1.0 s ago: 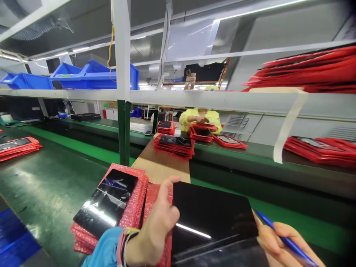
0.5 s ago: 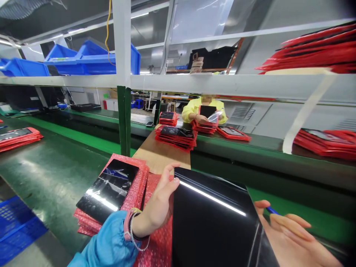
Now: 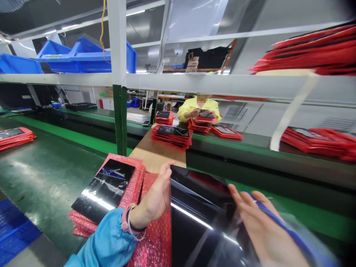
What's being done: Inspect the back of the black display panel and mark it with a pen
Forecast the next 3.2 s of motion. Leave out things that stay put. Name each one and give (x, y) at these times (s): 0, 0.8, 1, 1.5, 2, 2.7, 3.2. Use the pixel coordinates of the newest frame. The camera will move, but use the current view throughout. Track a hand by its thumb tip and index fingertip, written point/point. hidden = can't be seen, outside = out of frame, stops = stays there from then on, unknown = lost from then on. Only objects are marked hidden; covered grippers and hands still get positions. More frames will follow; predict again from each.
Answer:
black display panel: (206, 226) (213, 229) stops
blue pen: hidden (311, 142) (317, 143) (316, 146) (329, 163) outside outside
cream sticker strip: (292, 110) (308, 102) (310, 101) (320, 98) (316, 102) (302, 108) (302, 108)
left hand: (169, 170)/(175, 164) (187, 172)/(180, 162) (249, 146)/(245, 149) unknown

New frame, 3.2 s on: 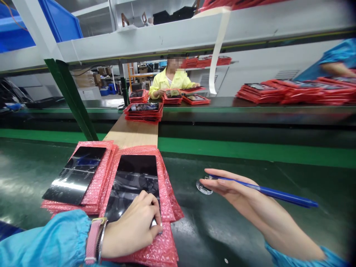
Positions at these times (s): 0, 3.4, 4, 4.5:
blue pen: (264, 191) hidden (171, 205) (174, 196)
left hand: (158, 228)/(158, 229) (120, 185)/(120, 175) (109, 191)/(113, 182) (121, 179)/(121, 177)

